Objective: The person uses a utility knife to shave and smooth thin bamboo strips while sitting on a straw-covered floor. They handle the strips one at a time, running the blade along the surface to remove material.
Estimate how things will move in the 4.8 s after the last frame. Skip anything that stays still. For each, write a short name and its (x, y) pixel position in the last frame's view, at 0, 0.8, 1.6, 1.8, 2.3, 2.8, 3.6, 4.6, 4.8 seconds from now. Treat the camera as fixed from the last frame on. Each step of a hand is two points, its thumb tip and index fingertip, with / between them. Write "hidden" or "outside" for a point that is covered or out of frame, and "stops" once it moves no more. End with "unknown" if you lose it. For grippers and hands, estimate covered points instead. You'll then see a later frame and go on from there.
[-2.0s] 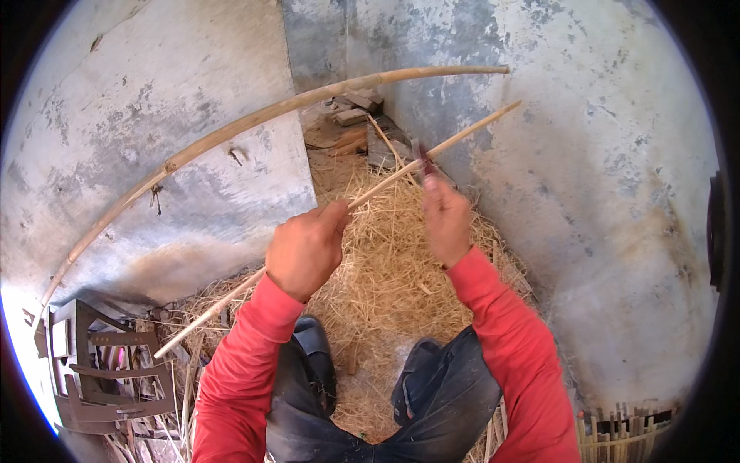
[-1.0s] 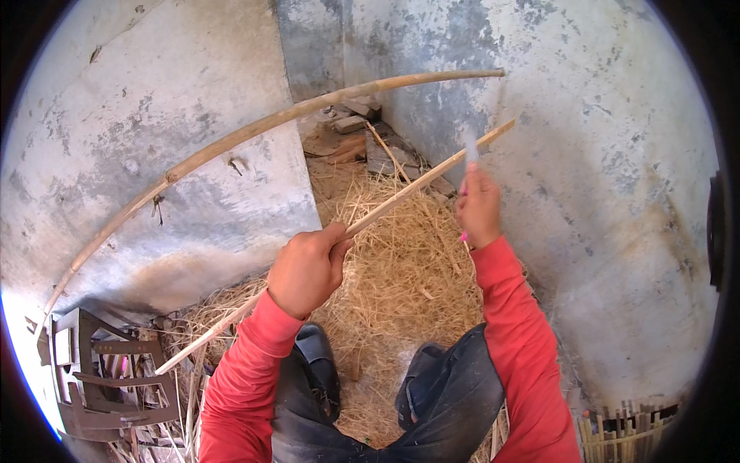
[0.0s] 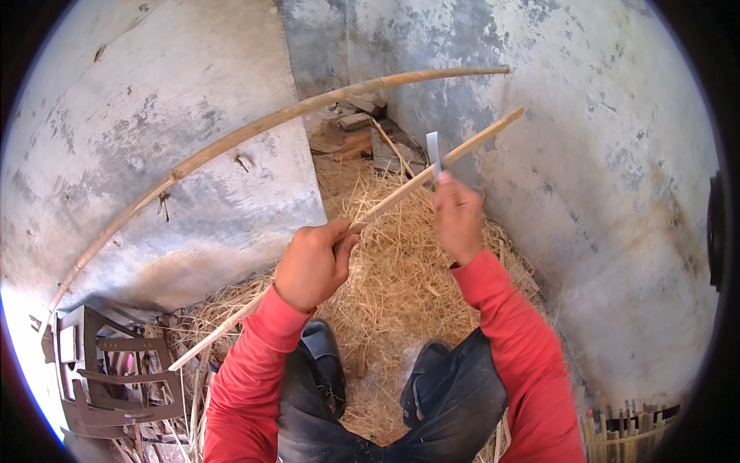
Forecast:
pink-handled knife: (437, 171) (453, 192) (519, 179) (528, 176) (511, 179) (516, 187) (384, 227) (512, 175) (487, 181)
shaved bamboo strip: (353, 227) (360, 236) (382, 210) (385, 203) (341, 211) (369, 222) (373, 237) (382, 215) (382, 214)
left hand: (353, 239)/(353, 235) (358, 249)/(355, 246) (313, 244)/(316, 236) (313, 243)/(316, 232) (299, 238)/(297, 230) (316, 248)/(318, 241) (360, 259)/(349, 259) (310, 242)/(316, 255) (317, 242)/(328, 257)
right hand: (442, 178)/(434, 203) (430, 184)/(431, 198) (519, 174)/(511, 179) (528, 171)/(522, 169) (512, 175)/(508, 167) (517, 176)/(523, 153) (387, 236)/(380, 199) (511, 177)/(518, 153) (486, 184)/(491, 158)

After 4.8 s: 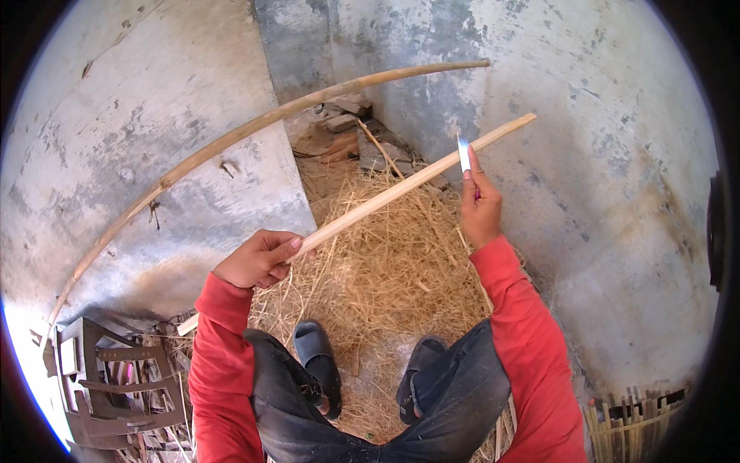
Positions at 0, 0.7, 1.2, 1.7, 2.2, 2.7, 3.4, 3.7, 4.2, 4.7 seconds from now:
pink-handled knife: (467, 174) (421, 191) (346, 267) (503, 155) (492, 160) (486, 153) (413, 183) (355, 228) (465, 168) (468, 161)
shaved bamboo strip: (362, 211) (366, 200) (385, 213) (387, 230) (372, 215) (375, 208) (372, 209) (378, 216) (375, 230) (376, 201)
left hand: (300, 241)/(312, 255) (305, 239)/(322, 252) (321, 246)/(334, 260) (311, 263)/(297, 287) (307, 255)/(288, 278) (306, 247)/(290, 274) (309, 247)/(294, 272) (320, 246)/(305, 274) (325, 251)/(311, 278) (307, 239)/(301, 266)
right hand: (467, 176)/(471, 151) (424, 200)/(423, 168) (351, 273)/(328, 253) (503, 157)/(512, 131) (491, 164)/(497, 139) (480, 164)/(482, 137) (417, 200)/(412, 172) (369, 243)/(357, 214) (469, 175)/(472, 146) (470, 168)/(474, 141)

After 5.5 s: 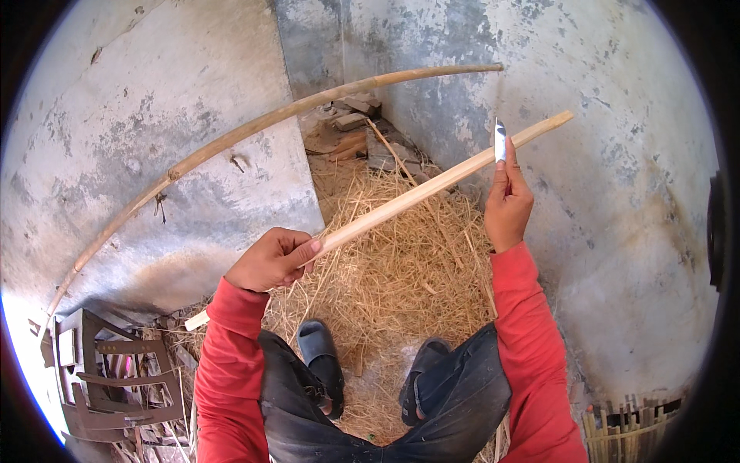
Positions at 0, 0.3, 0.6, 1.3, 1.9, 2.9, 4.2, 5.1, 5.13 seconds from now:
pink-handled knife: (501, 161) (372, 228) (443, 190) (434, 208) (432, 215) (477, 187) (493, 307) (512, 328) (517, 331)
shaved bamboo strip: (384, 213) (387, 214) (386, 182) (404, 160) (293, 162) (397, 123) (473, 287) hidden hidden
narrow brownish bamboo strip: hidden hidden hidden hidden hidden hidden (273, 337) (283, 301) (271, 302)
left hand: (321, 243)/(308, 271) (336, 242)/(324, 269) (328, 223)/(325, 250) (366, 216)/(379, 243) (311, 199)/(331, 206) (249, 191)/(253, 170) (275, 352)/(274, 350) (267, 339)/(285, 341) (258, 335)/(276, 340)
right hand: (496, 169)/(499, 145) (390, 243)/(377, 214) (439, 192)/(448, 160) (401, 213)/(402, 202) (398, 226)/(400, 210) (453, 196)/(452, 193) (488, 299)/(487, 294) (478, 326)/(484, 301) (485, 328)/(492, 304)

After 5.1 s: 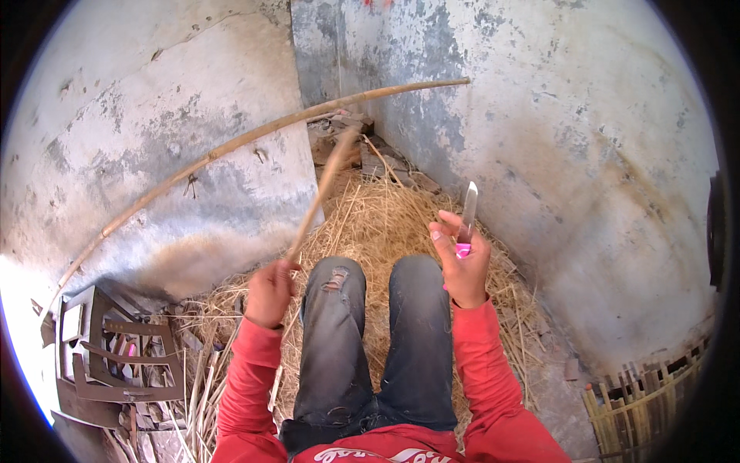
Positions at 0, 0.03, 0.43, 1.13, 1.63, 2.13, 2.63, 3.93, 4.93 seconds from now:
pink-handled knife: (465, 237) (470, 239) (506, 266) (511, 297) (511, 274) (433, 265) (455, 292) (458, 305) (457, 309)
narrow brownish bamboo strip: (296, 245) (286, 250) (294, 365) stops
left hand: (284, 260)/(297, 271) (276, 265)/(288, 276) (267, 385)/(253, 387) (250, 408)/(240, 408) (258, 413)/(249, 413) (238, 405)/(219, 397) (291, 425)/(278, 407) (284, 380)/(288, 384) (283, 382)/(279, 382)
right hand: (437, 234)/(440, 218) (443, 236)/(446, 220) (480, 260)/(481, 255) (492, 293)/(492, 288) (489, 270)/(489, 268) (416, 270)/(415, 266) (436, 294)/(435, 290) (441, 307)/(441, 304) (440, 312)/(441, 309)

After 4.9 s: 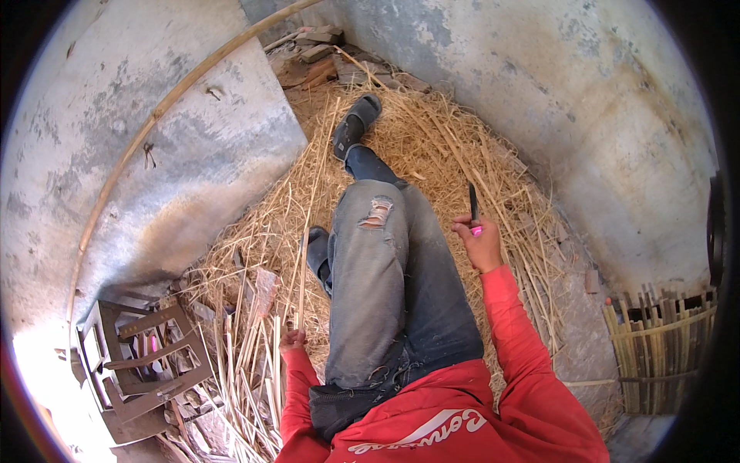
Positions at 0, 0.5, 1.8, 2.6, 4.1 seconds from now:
pink-handled knife: (475, 221) (476, 221) (437, 216) (459, 221) (547, 163)
wide pale bamboo strip: hidden hidden (260, 324) (286, 294) (443, 254)
left hand: (301, 328)/(297, 328) (278, 337)/(258, 338) (271, 326)/(272, 323) (290, 283)/(291, 284) (380, 344)/(389, 337)
right hand: (457, 226)/(457, 223) (462, 227)/(463, 224) (423, 226)/(422, 221) (440, 230)/(439, 225) (548, 133)/(532, 130)

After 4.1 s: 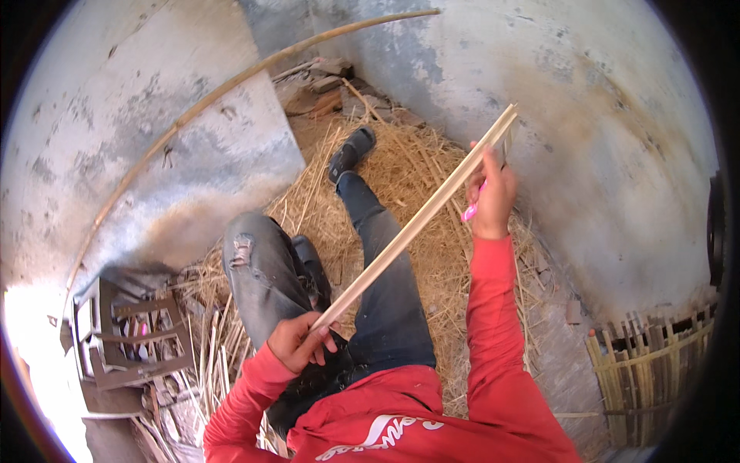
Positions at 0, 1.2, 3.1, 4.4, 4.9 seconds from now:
pink-handled knife: (491, 179) (376, 276) (396, 287) hidden hidden
wide pale bamboo strip: (387, 257) (326, 267) (325, 275) stops
left hand: (324, 326)/(336, 325) (323, 273)/(332, 281) stops
right hand: (484, 150)/(473, 150) (384, 284)/(388, 267) (347, 319)/(359, 256) (372, 254)/(349, 234) (361, 268)/(359, 236)

